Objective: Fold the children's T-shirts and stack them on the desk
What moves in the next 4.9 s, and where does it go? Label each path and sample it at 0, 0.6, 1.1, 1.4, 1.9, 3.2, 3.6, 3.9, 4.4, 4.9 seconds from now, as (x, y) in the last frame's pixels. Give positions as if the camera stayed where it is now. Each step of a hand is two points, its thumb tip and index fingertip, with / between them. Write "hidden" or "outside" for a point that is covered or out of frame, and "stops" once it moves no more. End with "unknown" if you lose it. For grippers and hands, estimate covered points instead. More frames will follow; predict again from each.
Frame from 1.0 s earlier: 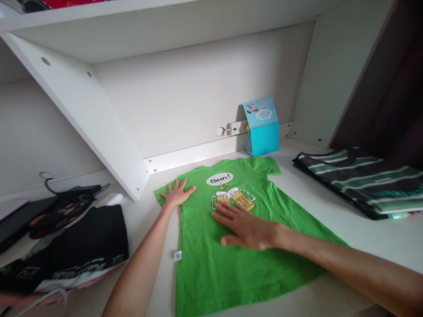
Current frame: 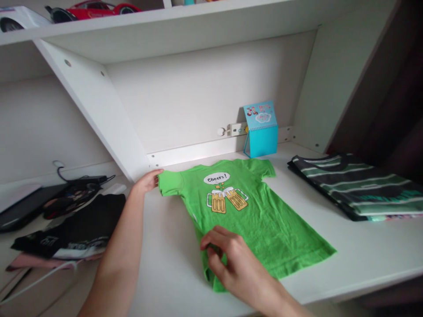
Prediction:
green T-shirt with beer mug print: (241, 216) (246, 216) (245, 215) (244, 219) (250, 210) (246, 221) (247, 219) (240, 221) (237, 220) (234, 221)
left hand: (165, 167)/(166, 170) (214, 155)/(213, 154) (216, 185)/(217, 177) (215, 212)/(213, 196) (221, 220)/(216, 198) (219, 182)/(216, 175) (218, 181)/(215, 174) (199, 172)/(199, 168) (207, 176)/(208, 172) (207, 175)/(204, 168)
right hand: (209, 254)/(200, 255) (241, 269)/(236, 270) (249, 260)/(247, 264) (214, 179)/(215, 184) (186, 177)/(190, 169) (259, 167)/(263, 166) (249, 150)/(250, 151) (212, 183)/(207, 170) (286, 258)/(282, 243) (276, 254)/(276, 257)

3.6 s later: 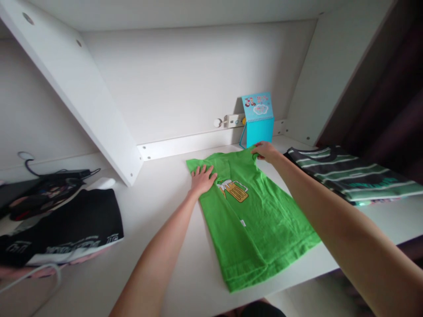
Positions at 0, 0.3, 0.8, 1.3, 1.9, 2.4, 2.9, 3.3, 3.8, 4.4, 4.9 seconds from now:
green T-shirt with beer mug print: (245, 210) (240, 212) (238, 211) (235, 213) (231, 210) (231, 210) (231, 210) (231, 210) (248, 235) (230, 205) (237, 175)
left hand: (216, 173)/(212, 166) (197, 165)/(196, 160) (204, 168)/(205, 164) (204, 167)/(201, 160) (214, 173)/(203, 165) (207, 168)/(195, 161) (207, 166)/(192, 160) (243, 272)/(235, 219) (220, 223)/(217, 221) (208, 183)/(204, 181) (207, 154)/(204, 146)
right hand: (248, 142)/(248, 142) (212, 174)/(206, 161) (289, 246)/(285, 231) (284, 243)/(283, 246) (214, 163)/(218, 155) (214, 162)/(221, 154) (292, 300)/(263, 248) (299, 293)/(270, 240) (293, 222)/(278, 219) (243, 176)/(241, 174) (260, 148)/(259, 145)

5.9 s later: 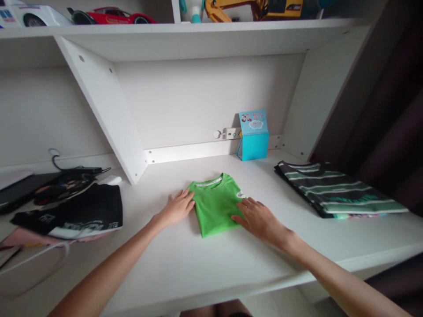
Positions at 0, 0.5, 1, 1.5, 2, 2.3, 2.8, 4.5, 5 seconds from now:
green T-shirt with beer mug print: (218, 205) (221, 199) (221, 197) (221, 193) (224, 196) (224, 196) (224, 200) hidden (365, 194)
black T-shirt with white lettering: (79, 211) (79, 211) (79, 211) (79, 211) (79, 211) (79, 211) (79, 211) (89, 216) (222, 186)
left hand: (196, 202)/(197, 193) (202, 189)/(198, 181) (198, 178)/(197, 178) (198, 173)/(197, 168) (213, 184)/(207, 176) (210, 184)/(209, 177) (205, 194)/(202, 186) (114, 185)/(109, 187) (222, 219)/(226, 221)
right hand: (234, 212)/(237, 207) (233, 194)/(236, 184) (232, 176)/(234, 176) (239, 170)/(236, 168) (217, 184)/(221, 175) (214, 224)/(211, 199) (242, 195)/(242, 192) unknown

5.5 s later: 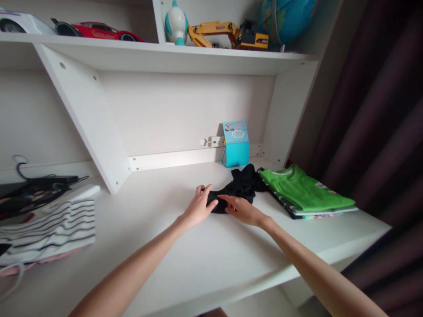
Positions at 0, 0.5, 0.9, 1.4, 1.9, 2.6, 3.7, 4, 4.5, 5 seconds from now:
black T-shirt with white lettering: (237, 189) (230, 195) (216, 189) (212, 165) (192, 171) (206, 123) (196, 193) (193, 231) (205, 234) (204, 234)
left hand: (215, 201)/(212, 186) (211, 206)/(215, 200) (208, 180)/(212, 180) (185, 132)/(186, 132) (199, 116)/(202, 118) (145, 68)/(151, 81) (123, 235)/(147, 229) (173, 212)/(178, 203) (187, 202)/(185, 191) (187, 201)/(187, 193)
right hand: (227, 208)/(218, 195) (227, 201)/(222, 195) (217, 182)/(214, 179) (245, 145)/(242, 148) (194, 144)/(198, 145) (254, 67)/(252, 54) (253, 196)/(245, 191) (229, 213)/(224, 211) (255, 223)/(252, 228) (206, 178)/(210, 172)

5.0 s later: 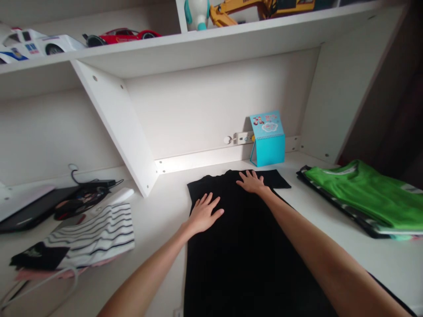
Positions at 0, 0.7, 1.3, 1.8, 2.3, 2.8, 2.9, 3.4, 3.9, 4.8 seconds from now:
black T-shirt with white lettering: (245, 247) (244, 236) (248, 241) (236, 236) (227, 226) (227, 226) (227, 226) (227, 226) (234, 227) (245, 223)
left hand: (220, 207)/(218, 196) (228, 186)/(231, 183) (240, 194)/(240, 189) (172, 186)/(169, 185) (212, 189)/(207, 180) (202, 183)/(197, 176) unknown
right hand: (237, 179)/(239, 172) (240, 180)/(241, 174) (241, 180)/(241, 174) (239, 179)/(241, 174) (236, 178)/(239, 172) (228, 174)/(232, 169) (228, 175)/(232, 169) (195, 226)/(192, 206) outside/(163, 305) (241, 290)/(236, 288)

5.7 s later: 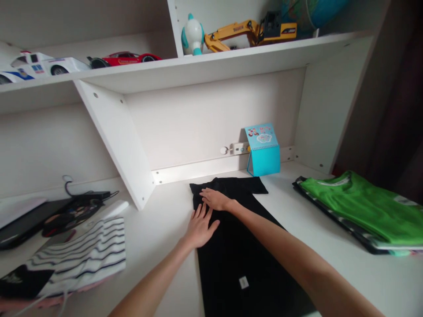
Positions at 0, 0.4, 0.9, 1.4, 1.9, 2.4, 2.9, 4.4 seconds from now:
black T-shirt with white lettering: (241, 247) (234, 237) (233, 237) (242, 246) (246, 247) (234, 252) stops
left hand: (219, 220)/(212, 206) (218, 221)/(211, 206) (218, 220)/(210, 205) (218, 218)/(212, 205) (214, 216)/(214, 207) (204, 210)/(198, 194) (207, 212)/(203, 199) (242, 254)/(245, 232)
right hand: (202, 197)/(200, 195) (195, 186)/(198, 182) (197, 178)/(198, 175) (225, 182)/(228, 178) (254, 185)/(257, 189) (200, 188)/(203, 186) (280, 250)/(278, 244) (220, 191)/(216, 194)

